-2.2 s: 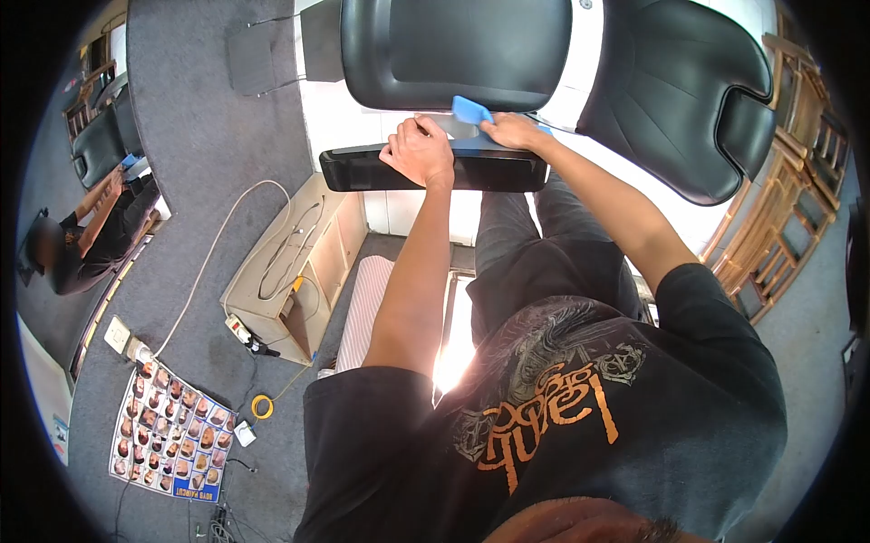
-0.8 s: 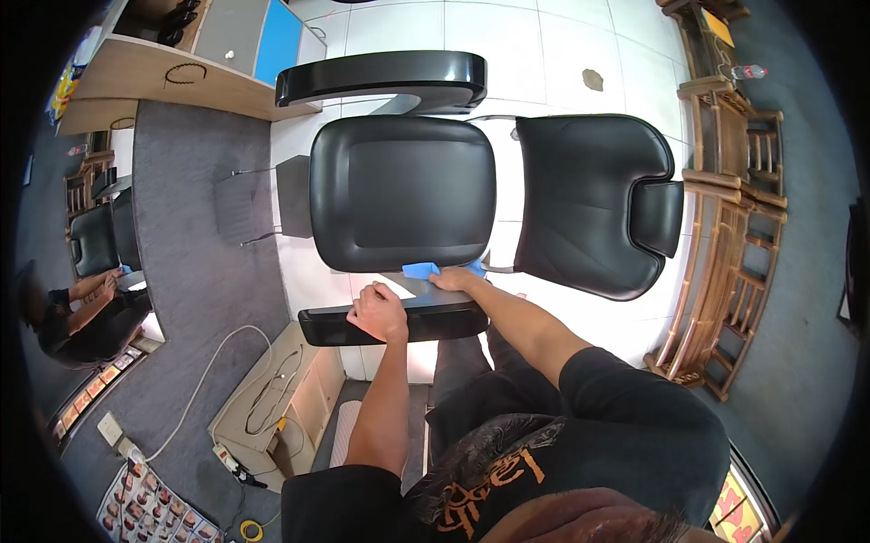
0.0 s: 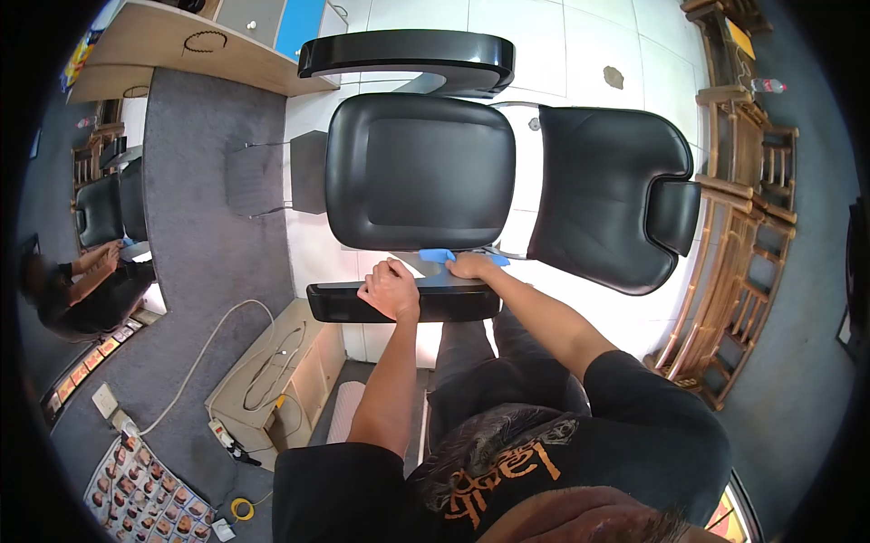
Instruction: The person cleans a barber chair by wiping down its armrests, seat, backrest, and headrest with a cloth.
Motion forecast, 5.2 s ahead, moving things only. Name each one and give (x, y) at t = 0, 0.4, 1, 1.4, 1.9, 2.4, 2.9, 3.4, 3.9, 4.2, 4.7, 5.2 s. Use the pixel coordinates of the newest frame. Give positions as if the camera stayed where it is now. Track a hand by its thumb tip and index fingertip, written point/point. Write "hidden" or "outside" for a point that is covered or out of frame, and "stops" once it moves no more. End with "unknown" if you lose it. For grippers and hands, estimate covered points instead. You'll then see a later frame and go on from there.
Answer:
blue cleaning cloth: (440, 255) (448, 250) (444, 251) (444, 249) (454, 250) (472, 237) (473, 236) (472, 236) (451, 249) (434, 251) (449, 250) (448, 252)
right hand: (447, 263)/(458, 264) (455, 257)/(465, 258) (450, 258)/(461, 260) (451, 256)/(464, 256) (460, 263)/(470, 272) (469, 254)/(480, 264) (466, 253)/(478, 264) (466, 256)/(475, 266) (450, 267)/(464, 264) (439, 257)/(451, 258) (454, 265)/(468, 264) (454, 258)/(462, 258)

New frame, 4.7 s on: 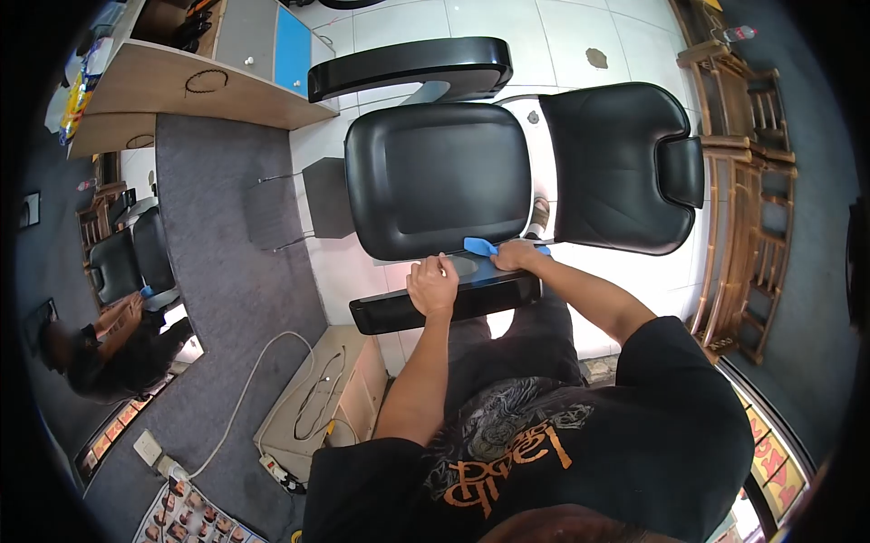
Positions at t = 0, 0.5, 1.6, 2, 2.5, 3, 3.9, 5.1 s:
blue cleaning cloth: (481, 247) (479, 250) (470, 251) (481, 246) (538, 229) (523, 146) (668, 112) (578, 213)
right hand: (489, 259)/(501, 257) (486, 255)/(493, 254) (478, 259)/(489, 257) (485, 249)/(497, 251) (541, 215)/(540, 224) (520, 160)/(532, 153) (649, 131)/(655, 100) (581, 243)/(568, 229)

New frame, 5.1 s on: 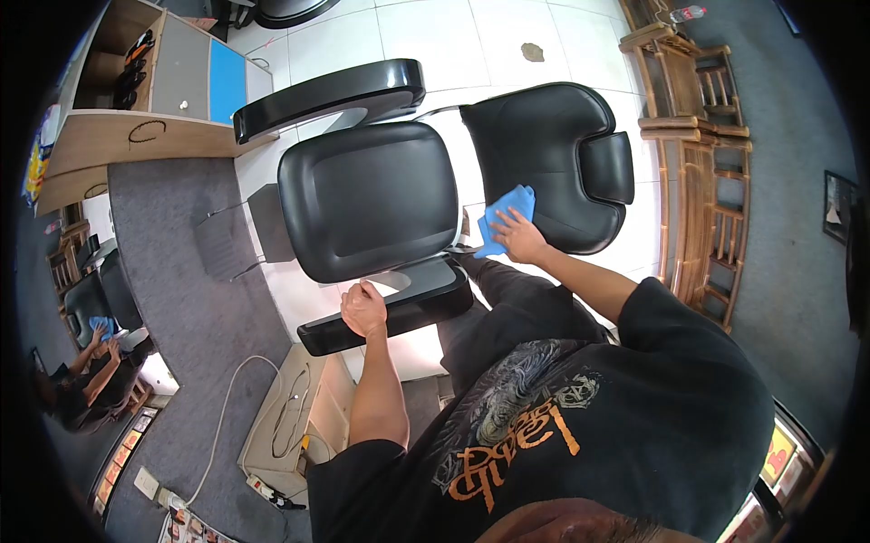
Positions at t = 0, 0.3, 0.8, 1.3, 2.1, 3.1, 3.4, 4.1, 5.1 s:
blue cleaning cloth: (504, 219) (581, 160) (605, 215) (601, 104) (499, 159) (486, 211) (476, 126) (581, 186) (585, 234)
right hand: (509, 248)/(496, 236) (591, 193)/(571, 164) (613, 245)/(611, 213) (587, 114)/(594, 92) (494, 193)/(485, 177) (484, 252)/(485, 242) (471, 158)/(472, 151) (585, 223)/(571, 192) (573, 261)/(584, 232)

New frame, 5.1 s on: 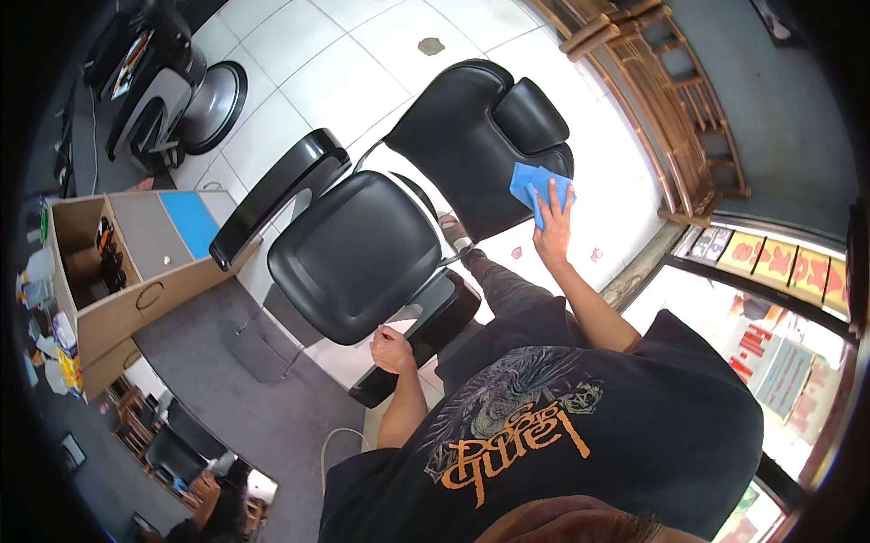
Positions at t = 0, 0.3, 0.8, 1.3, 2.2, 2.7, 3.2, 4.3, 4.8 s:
blue cleaning cloth: (540, 190) (584, 188) (565, 191) (568, 180) (453, 261) (456, 281) (477, 280) (529, 138) (456, 261)
left hand: (381, 327)/(386, 335) (382, 324)/(384, 332) (385, 324)/(388, 332) (397, 318)/(394, 327) (387, 323)/(388, 333) stops
right hand: (544, 219)/(536, 189) (607, 192)/(605, 187) (552, 198)/(576, 187) (584, 161)/(572, 159) (460, 269)/(460, 259) (456, 297)/(456, 280) (479, 291)/(481, 286) (528, 169)/(525, 145) (460, 265)/(462, 266)

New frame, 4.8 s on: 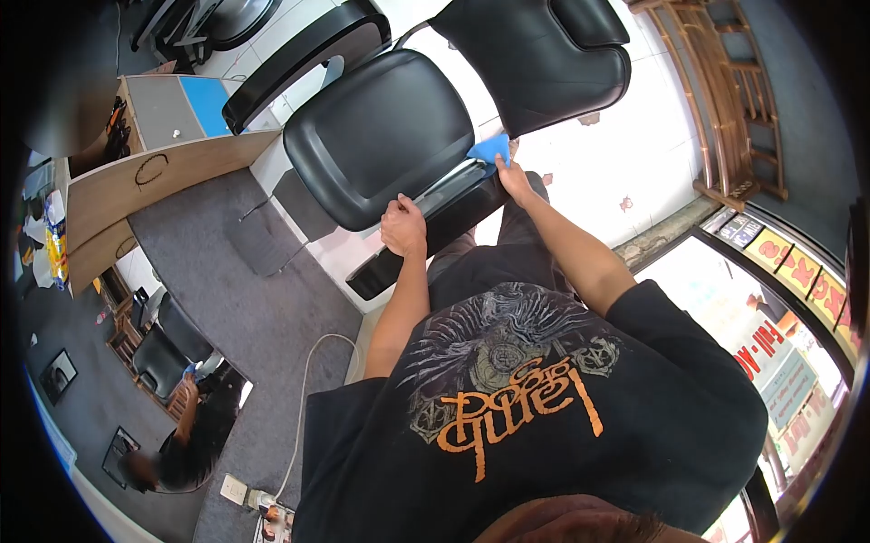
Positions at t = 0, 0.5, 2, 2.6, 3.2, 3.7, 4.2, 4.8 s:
blue cleaning cloth: (491, 151) (491, 173) (510, 178) (513, 303) (511, 306) (492, 213) (379, 296) (350, 276)
left hand: (400, 196)/(403, 212) (402, 197)/(403, 213) (407, 196)/(404, 210) (375, 284)/(363, 277) (354, 305)/(352, 300) (316, 310)/(315, 308) (276, 246)/(278, 246) (354, 288)/(359, 259)
right hand: (494, 154)/(495, 159) (449, 200)/(461, 194) (493, 189)/(504, 167) (522, 306)/(509, 302) (512, 315)/(507, 302) (460, 221)/(474, 195) (364, 312)/(368, 296) (356, 272)/(359, 261)

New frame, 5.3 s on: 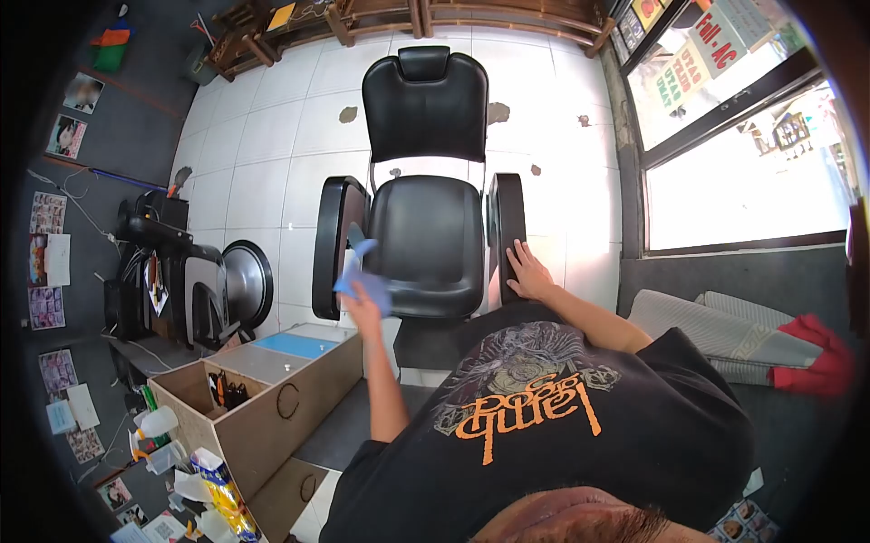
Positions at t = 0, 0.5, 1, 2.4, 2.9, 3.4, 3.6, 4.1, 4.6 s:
blue cleaning cloth: (360, 280) (321, 277) (321, 268) (556, 185) (603, 181) (629, 160) (595, 129) (540, 45) (484, 36)
left hand: (355, 281)/(344, 280) (338, 287)/(317, 270) (339, 256)/(320, 250) (568, 205)/(557, 199) (606, 200)/(605, 205) (577, 113)/(571, 129) (525, 68)/(525, 70) (429, 53)/(421, 62) (441, 69)/(438, 74)
right hand: (508, 282)/(509, 249) (505, 272)/(508, 246) (510, 276)/(507, 247) (580, 191)/(558, 212) (614, 166)/(608, 177) (620, 159)/(622, 169) (598, 135)/(598, 143) (535, 33)/(538, 41) (483, 32)/(490, 37)

